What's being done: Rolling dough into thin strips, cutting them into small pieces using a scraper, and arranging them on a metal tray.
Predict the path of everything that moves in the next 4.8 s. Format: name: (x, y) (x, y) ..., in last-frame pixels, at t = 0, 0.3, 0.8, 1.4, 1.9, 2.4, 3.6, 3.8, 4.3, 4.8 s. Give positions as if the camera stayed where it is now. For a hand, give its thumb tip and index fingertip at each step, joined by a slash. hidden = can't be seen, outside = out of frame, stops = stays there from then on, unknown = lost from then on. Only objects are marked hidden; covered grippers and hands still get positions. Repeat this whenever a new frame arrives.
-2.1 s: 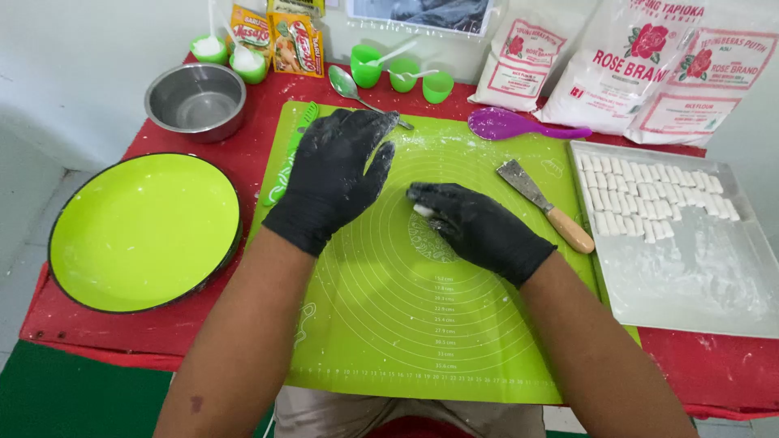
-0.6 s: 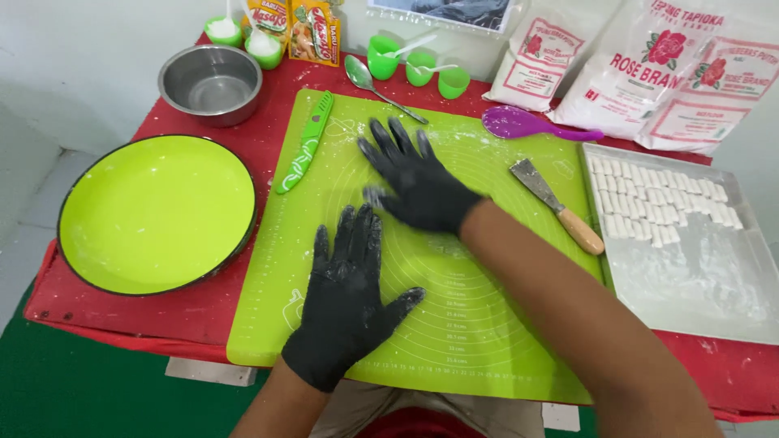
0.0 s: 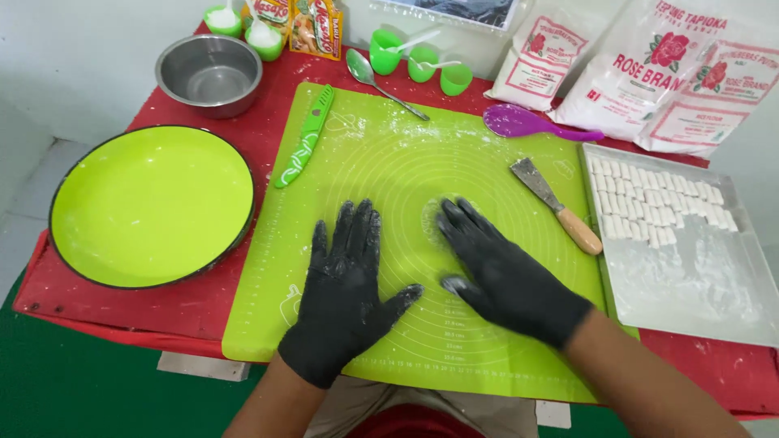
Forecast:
white dough strip: hidden (483, 244) hidden hidden hidden (400, 182) (404, 185) (405, 186) (444, 258) (450, 271)
right hand: (446, 283)/(439, 219) (495, 289)/(494, 232) (371, 140)/(351, 91) (455, 310)/(446, 236) (422, 266)/(413, 204) (354, 128)/(339, 72) (366, 184)/(355, 133) (344, 120)/(328, 78) (448, 317)/(436, 239) (433, 291)/(425, 226)

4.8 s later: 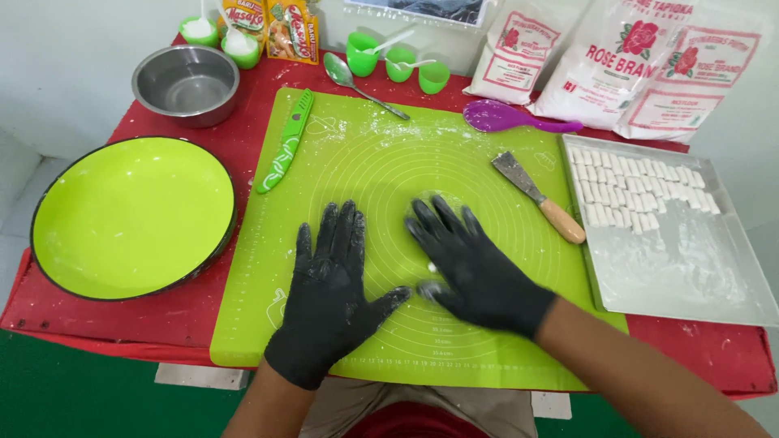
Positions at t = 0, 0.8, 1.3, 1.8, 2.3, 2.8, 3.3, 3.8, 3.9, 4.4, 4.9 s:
white dough strip: (432, 266) (399, 230) (441, 264) (391, 200) (388, 219) (432, 255) (387, 205) (381, 210) (405, 219) (420, 248) (379, 190)
right hand: (417, 288)/(406, 223) (389, 257)/(372, 194) (450, 318)/(445, 245) (329, 141)/(316, 98) (387, 249)/(369, 192) (450, 312)/(448, 239) (332, 153)/(328, 106) (373, 236)/(359, 175) (396, 272)/(380, 205) (431, 295)/(422, 225) (329, 132)/(316, 91)

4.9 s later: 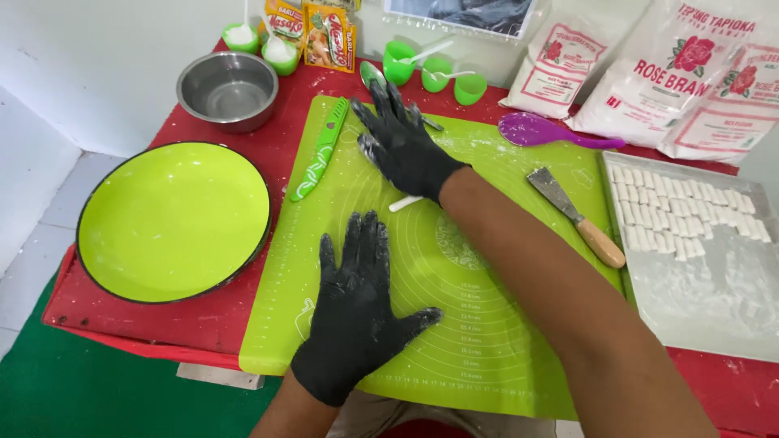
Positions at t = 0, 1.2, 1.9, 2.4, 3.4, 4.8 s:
white dough strip: (409, 201) (437, 237) (393, 194) (446, 221) (402, 189) (413, 181)
right hand: (362, 141)/(352, 99) (439, 291)/(436, 219) (351, 147)/(355, 81) (452, 330)/(431, 251) (358, 122)/(339, 81) (580, 242)/(583, 215)

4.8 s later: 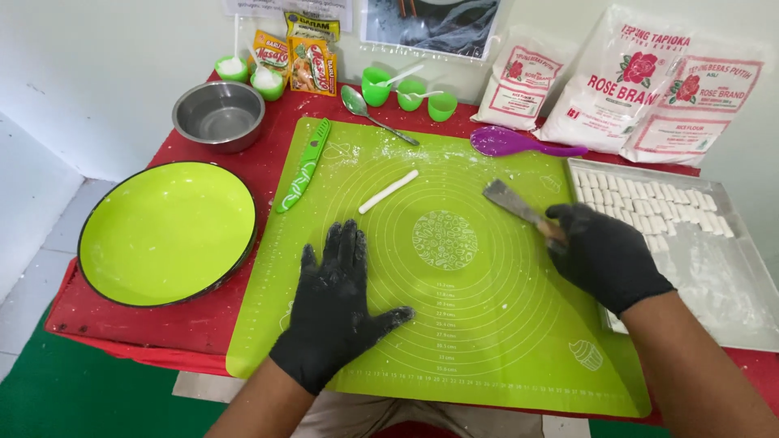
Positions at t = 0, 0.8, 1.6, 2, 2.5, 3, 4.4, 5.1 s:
wooden-handled metal scraper: (537, 220) (454, 133) (437, 133) (468, 118) (452, 125) (471, 124) (435, 137) (431, 135)
left hand: (410, 312)/(357, 233) (369, 153)/(381, 136) (386, 162)/(382, 140) (406, 161)/(403, 138) (393, 147)/(392, 137) (349, 146)/(362, 120) (380, 167)/(379, 167) (378, 162)/(372, 168)
right hand: (546, 240)/(548, 215) (451, 147)/(461, 148) (424, 137)/(434, 134) (433, 123)/(446, 116) (424, 128)/(428, 133) (445, 124)/(449, 126) (428, 145)/(430, 141) (425, 143)/(427, 141)

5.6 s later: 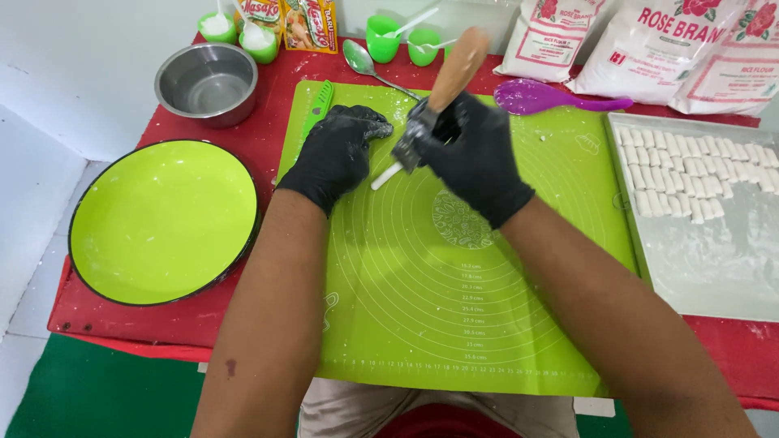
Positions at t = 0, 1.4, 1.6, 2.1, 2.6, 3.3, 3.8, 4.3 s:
wooden-handled metal scraper: (431, 109) (505, 47) (498, 64) (469, 85) (439, 107) (432, 110) (408, 113) (437, 95)
right hand: (411, 123)/(424, 125) (481, 52)/(482, 49) (483, 66)/(487, 64) (456, 88)/(463, 88) (428, 108)/(434, 110) (424, 112)/(430, 117) (404, 119)/(413, 132) (424, 92)/(440, 105)

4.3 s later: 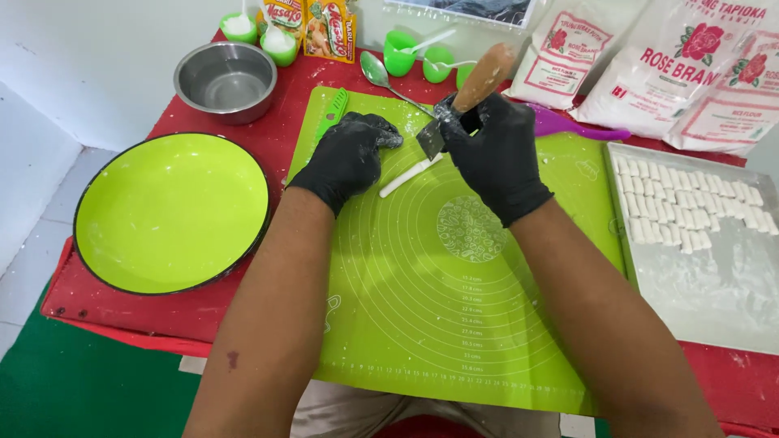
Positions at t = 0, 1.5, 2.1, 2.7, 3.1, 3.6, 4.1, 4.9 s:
wooden-handled metal scraper: (455, 111) (410, 140) (499, 73) (507, 90) (514, 103) (514, 191) stops
right hand: (443, 107)/(457, 120) (397, 145)/(413, 154) (478, 76)/(479, 74) (489, 90)/(491, 99) (491, 112)/(505, 127) (515, 207)/(519, 201) (504, 162)/(524, 153) (465, 136)/(462, 128)

